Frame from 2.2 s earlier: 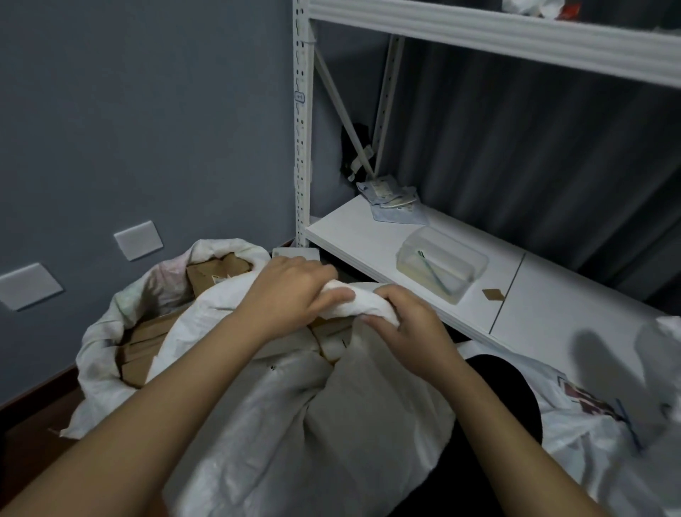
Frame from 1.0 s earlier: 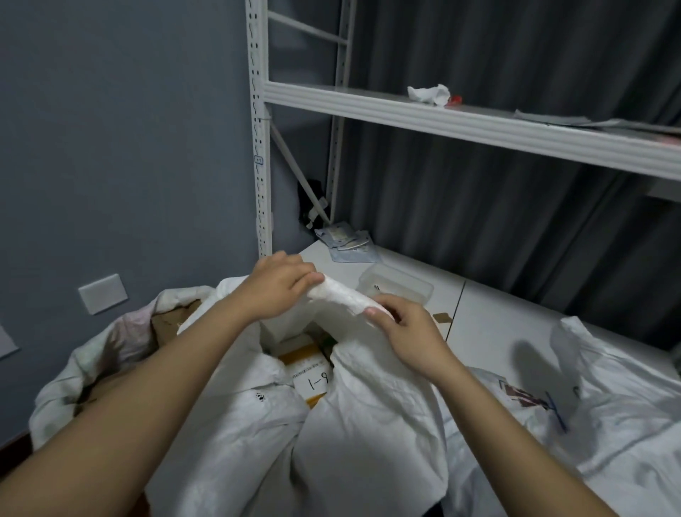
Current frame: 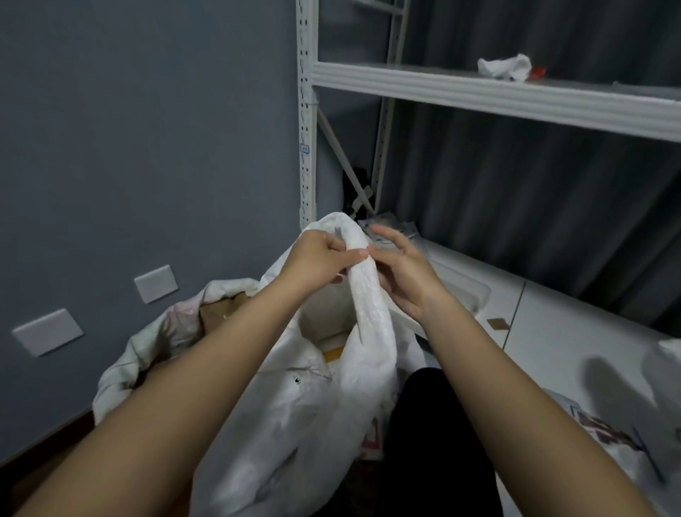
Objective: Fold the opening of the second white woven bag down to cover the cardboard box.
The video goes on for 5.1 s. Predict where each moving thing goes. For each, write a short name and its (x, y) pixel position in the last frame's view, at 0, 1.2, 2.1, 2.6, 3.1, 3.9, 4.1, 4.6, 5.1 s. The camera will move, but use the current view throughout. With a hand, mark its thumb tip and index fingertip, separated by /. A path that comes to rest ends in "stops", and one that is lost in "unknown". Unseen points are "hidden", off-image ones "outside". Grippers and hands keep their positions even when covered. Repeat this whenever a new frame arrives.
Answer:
white woven bag with red lettering: (309, 384) (341, 346) (365, 326) (375, 336) (385, 344) (389, 338) (385, 330) (380, 334) (381, 345)
left hand: (367, 249)/(353, 261) (376, 254)/(379, 253) (401, 216)/(388, 209) (423, 254)/(405, 235) (404, 266)/(383, 257) (401, 254)/(408, 229) (399, 234)/(404, 219) (388, 250)/(391, 233) (407, 278)/(387, 257)
right hand: (364, 249)/(366, 227) (385, 238)/(403, 227) (439, 240)/(447, 240) (440, 257)/(415, 221) (432, 257)/(425, 243) (432, 259)/(435, 260) (427, 263)/(414, 238) (415, 242)/(414, 255) (424, 258)/(418, 253)

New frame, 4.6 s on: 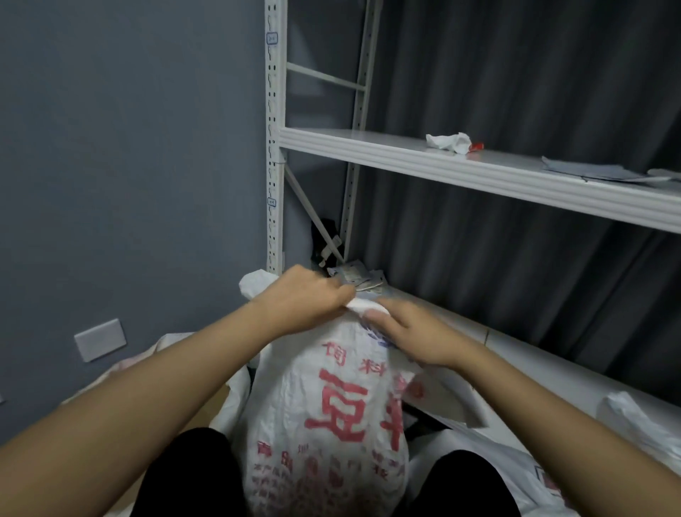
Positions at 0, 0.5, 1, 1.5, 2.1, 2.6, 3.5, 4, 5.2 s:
white woven bag with red lettering: (328, 403) (327, 416) (333, 423) (335, 431) (334, 455) (323, 454) (285, 508) outside outside
left hand: (338, 312)/(341, 296) (355, 343)/(337, 320) (314, 307)/(293, 301) (344, 295)/(343, 293) (345, 335)/(347, 332) (329, 360)/(340, 355) (272, 390)/(260, 419) (300, 404)/(281, 396) (318, 385)/(307, 388)
right hand: (361, 307)/(363, 317) (371, 322)/(366, 316) (379, 326)/(369, 321) (345, 313)/(364, 298) (353, 348)/(367, 336) (370, 368)/(339, 325) (302, 401)/(315, 395) (296, 383)/(307, 401) (322, 393)/(316, 400)

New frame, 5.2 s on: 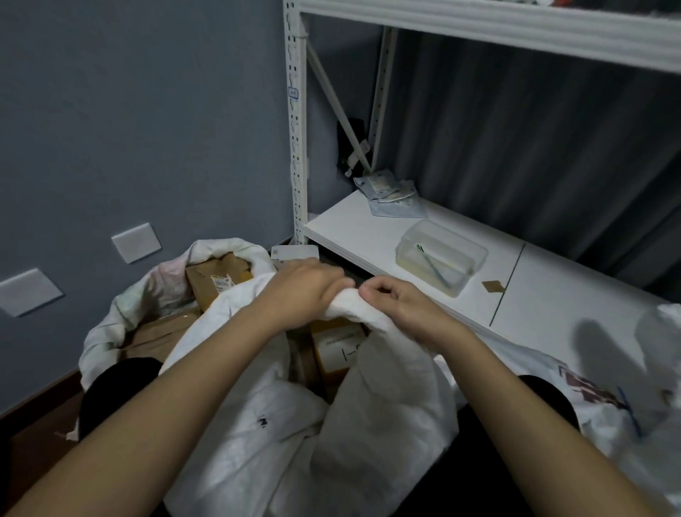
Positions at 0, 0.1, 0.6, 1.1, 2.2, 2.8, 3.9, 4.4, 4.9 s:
white woven bag with red lettering: (317, 410) (316, 407) (322, 400) (315, 407) (333, 340) (342, 321) (339, 335) (350, 313) (356, 316)
left hand: (356, 281)/(343, 286) (328, 252)/(317, 268) (374, 282)/(370, 264) (404, 289)/(383, 286) (398, 181)/(370, 208) (410, 191)/(393, 218) (376, 254)/(381, 255) (361, 190)/(359, 189) (388, 227)/(366, 213)
right hand: (359, 289)/(353, 296) (362, 299)/(358, 300) (389, 292)/(383, 312) (418, 299)/(410, 312) (400, 205)/(406, 198) (391, 235)/(397, 224) (388, 249)/(381, 223) (415, 237)/(417, 238) (429, 231)/(407, 201)

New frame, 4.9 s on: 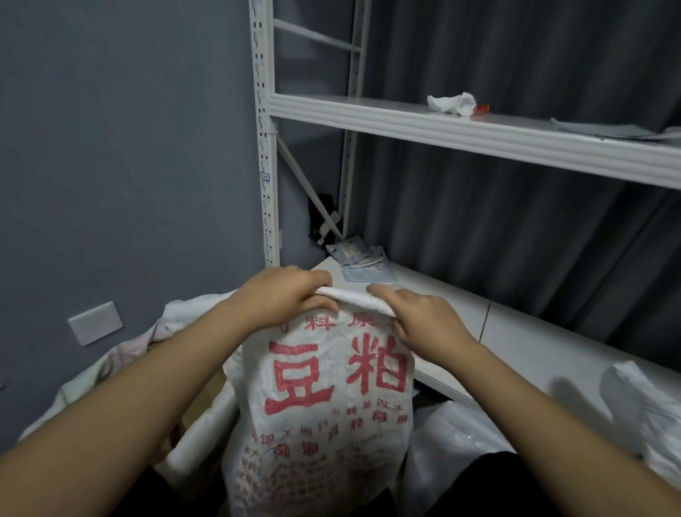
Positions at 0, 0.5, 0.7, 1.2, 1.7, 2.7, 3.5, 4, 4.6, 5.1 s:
white woven bag with red lettering: (317, 400) (314, 416) (312, 423) (314, 417) (322, 422) (313, 442) (312, 457) (301, 476) outside outside
left hand: (344, 309)/(325, 293) (339, 340)/(312, 318) (351, 347)/(339, 311) (314, 300)/(307, 290) (318, 292)/(315, 293) (321, 324)/(314, 321) (305, 332)/(316, 333) (281, 367)/(268, 377) (298, 392)/(281, 405) (255, 378)/(243, 409)
right hand: (385, 308)/(363, 280) (373, 338)/(356, 297) (355, 330)/(357, 328) (373, 322)/(364, 320) (368, 349)/(353, 312) (328, 373)/(331, 367) (337, 349)/(324, 314) (313, 388)/(310, 369) (291, 416)/(298, 400) (304, 404)/(304, 402)

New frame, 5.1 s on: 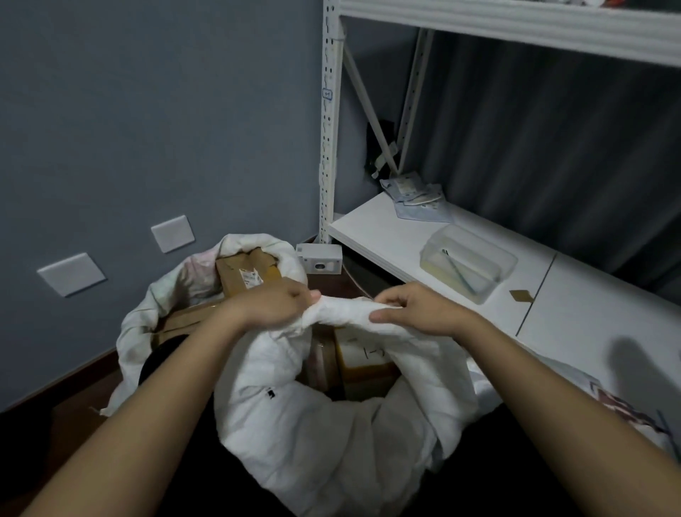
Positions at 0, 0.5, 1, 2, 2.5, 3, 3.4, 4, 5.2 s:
white woven bag with red lettering: (340, 410) (347, 409) (341, 406) (354, 381) (343, 357) (371, 334) (362, 325) (364, 333) (359, 327)
left hand: (326, 287)/(314, 313) (376, 293)/(359, 290) (370, 261)/(353, 271) (395, 243)/(388, 244) (414, 255)/(399, 269) (462, 222)/(452, 235) (448, 230)/(432, 201) (435, 235)/(430, 210) (414, 241)/(428, 229)
right hand: (369, 317)/(369, 316) (370, 287)/(368, 299) (390, 294)/(387, 296) (422, 286)/(419, 282) (427, 269)/(423, 239) (471, 241)/(471, 235) (460, 250)/(456, 224) (447, 251)/(444, 245) (419, 270)/(432, 241)

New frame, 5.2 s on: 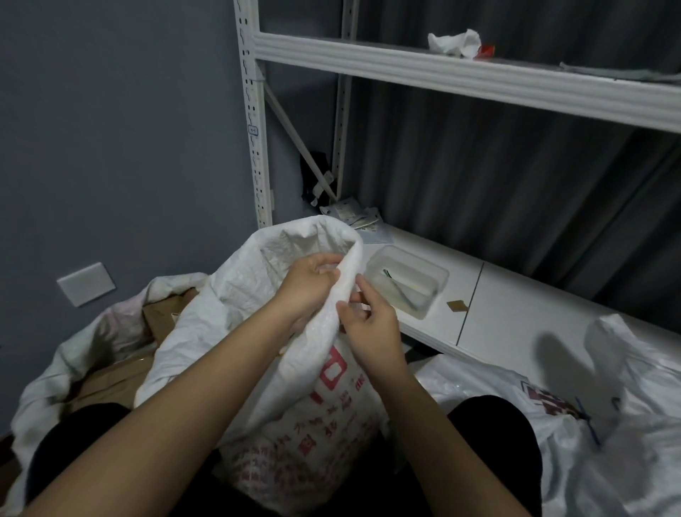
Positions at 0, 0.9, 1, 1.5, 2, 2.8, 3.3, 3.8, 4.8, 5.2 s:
white woven bag with red lettering: (287, 368) (284, 368) (284, 366) (290, 376) (300, 376) (309, 372) (304, 380) (303, 383) (315, 379) (310, 381)
left hand: (336, 272)/(348, 260) (324, 271)/(333, 279) (323, 284)/(332, 292) (326, 290)/(316, 282) (314, 268)/(313, 267) (337, 286)/(331, 278) (360, 298)/(355, 289) (342, 310)/(340, 305) (326, 287)/(318, 286) (320, 297)/(315, 293)
right hand: (342, 301)/(353, 271) (319, 298)/(338, 278) (312, 299)/(331, 279) (346, 279)/(354, 287) (354, 305)/(344, 275) (372, 284)/(365, 290) (367, 315)/(371, 301) (347, 315)/(344, 304) (353, 324)/(361, 326) (333, 310)/(341, 306)

